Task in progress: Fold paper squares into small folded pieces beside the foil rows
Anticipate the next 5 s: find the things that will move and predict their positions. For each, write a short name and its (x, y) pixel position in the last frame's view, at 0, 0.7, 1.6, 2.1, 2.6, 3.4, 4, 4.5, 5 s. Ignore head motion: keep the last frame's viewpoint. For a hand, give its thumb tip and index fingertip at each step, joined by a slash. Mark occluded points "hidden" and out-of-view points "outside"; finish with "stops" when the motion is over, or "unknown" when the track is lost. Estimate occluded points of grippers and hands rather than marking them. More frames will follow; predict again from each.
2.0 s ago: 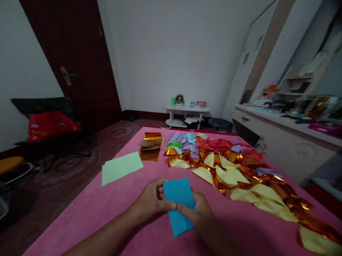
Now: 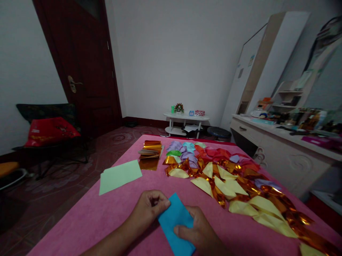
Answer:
blue paper sheet: (177, 223) (176, 219) (175, 209) (177, 205) (175, 200) (171, 206) (169, 210) stops
left hand: (172, 201)/(165, 209) (172, 205)/(165, 213) (162, 189)/(160, 194) (174, 222)/(179, 219) (165, 215)/(171, 212) (160, 211)/(167, 215) (160, 221)/(165, 220) (163, 233)/(166, 232) (167, 227)/(166, 231)
right hand: (176, 230)/(177, 226) (174, 219)/(174, 216) (176, 212)/(181, 189) (178, 209)/(179, 195) (193, 200)/(194, 187) (188, 220)/(175, 217) (182, 222)/(173, 225) (183, 238)/(176, 243) (180, 244)/(175, 250)

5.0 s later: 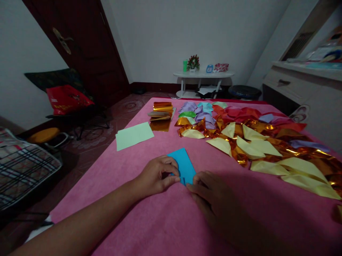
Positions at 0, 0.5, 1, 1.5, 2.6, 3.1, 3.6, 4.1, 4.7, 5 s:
left hand: (182, 179)/(181, 181) (183, 182)/(177, 182) (182, 185)/(183, 184) (182, 178)/(176, 180) (181, 175)/(179, 176) (180, 175)/(181, 175) (183, 187)/(187, 186) (183, 187)/(187, 186) (183, 187)/(190, 185) (184, 187)/(193, 184)
right hand: (195, 193)/(190, 196) (195, 192)/(189, 192) (195, 193)/(189, 192) (196, 193)/(190, 193) (194, 194)/(184, 186) (205, 180)/(192, 171) (200, 176)/(192, 180) (194, 173)/(189, 176) (191, 173)/(191, 174) (191, 172)/(191, 174)

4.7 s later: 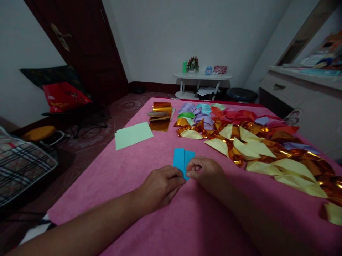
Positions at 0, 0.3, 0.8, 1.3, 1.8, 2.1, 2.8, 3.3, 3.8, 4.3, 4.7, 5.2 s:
blue paper sheet: (183, 162) (182, 161) (183, 160) (184, 161) (186, 162) (193, 167) (195, 170) (201, 160) (203, 154) (205, 183) (204, 187) (200, 187)
left hand: (181, 186)/(188, 184) (183, 186)/(191, 183) (189, 184)/(184, 184) (187, 181)/(184, 183) (188, 179)/(186, 184) (188, 179)/(185, 183) (192, 187)/(187, 161) (193, 164)/(189, 173) (193, 146)/(189, 159) (200, 168)/(187, 171) (198, 159)/(189, 167) (197, 159)/(187, 167)
right hand: (189, 173)/(189, 174) (189, 172)/(189, 173) (192, 172)/(189, 172) (189, 159)/(188, 146) (189, 151)/(187, 151) (199, 157)/(198, 159) (203, 161)/(202, 162) (215, 154)/(214, 157) (218, 151)/(218, 153) (205, 162)/(203, 161) (204, 163)/(208, 172) (200, 165)/(204, 173)

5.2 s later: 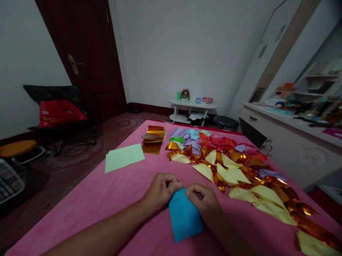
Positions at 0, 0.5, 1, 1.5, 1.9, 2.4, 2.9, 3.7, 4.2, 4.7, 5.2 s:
blue paper sheet: (185, 215) (191, 222) (185, 194) (178, 197) (174, 196) (174, 196) (169, 199) (168, 201) stops
left hand: (183, 184)/(174, 193) (185, 192)/(178, 198) (175, 175)/(164, 186) (169, 184)/(162, 189) (168, 182)/(160, 186) (160, 191)/(154, 192) (170, 181)/(170, 180) (162, 226)/(166, 221) (157, 229)/(162, 224) (160, 229)/(170, 215) (161, 228)/(167, 219)
right hand: (186, 191)/(190, 200) (186, 193)/(192, 202) (199, 181)/(196, 182) (189, 211)/(175, 192) (189, 205)/(177, 199) (187, 192)/(184, 187) (188, 202)/(176, 201) (174, 215)/(173, 216) (176, 209)/(176, 214) stops

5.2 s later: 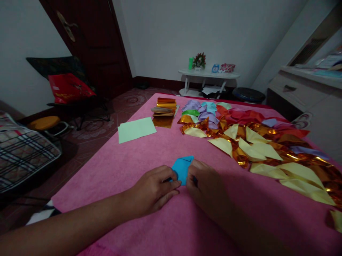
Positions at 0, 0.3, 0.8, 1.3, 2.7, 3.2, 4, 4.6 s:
blue paper sheet: (182, 170) (182, 169) (184, 168) (182, 168) (192, 171) (194, 172) (195, 168) (196, 168)
left hand: (177, 194)/(182, 187) (178, 193)/(180, 188) (178, 192)/(178, 190) (172, 166)/(175, 169) (177, 170)/(187, 167) (191, 186)/(194, 177) (195, 181)/(195, 183) (195, 177)/(193, 182)
right hand: (192, 178)/(193, 183) (192, 178)/(191, 181) (186, 187)/(182, 191) (186, 179)/(185, 185) (206, 176)/(197, 179) (213, 181)/(198, 175) (208, 179)/(198, 176) (206, 172)/(199, 174)

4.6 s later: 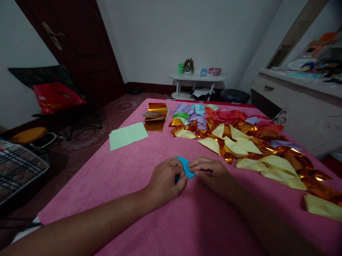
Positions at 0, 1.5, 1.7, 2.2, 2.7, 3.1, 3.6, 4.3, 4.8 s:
blue paper sheet: (185, 168) (184, 167) (179, 168) (180, 169) (182, 164) (182, 162) (181, 162) (180, 160) (180, 159)
left hand: (185, 177)/(184, 182) (184, 174)/(183, 180) (167, 158)/(176, 157) (168, 166)/(179, 168) (175, 170)/(179, 169) (175, 161)/(172, 168) (175, 163)/(173, 160) (177, 159)/(173, 157) (177, 160)/(176, 161)
right hand: (195, 171)/(189, 173) (193, 175)/(186, 178) (193, 177)/(186, 179) (193, 182)/(187, 182) (193, 172)/(188, 171) (193, 163)/(192, 167) (192, 163)/(192, 164) (189, 162)/(191, 160) (189, 163)/(189, 165)

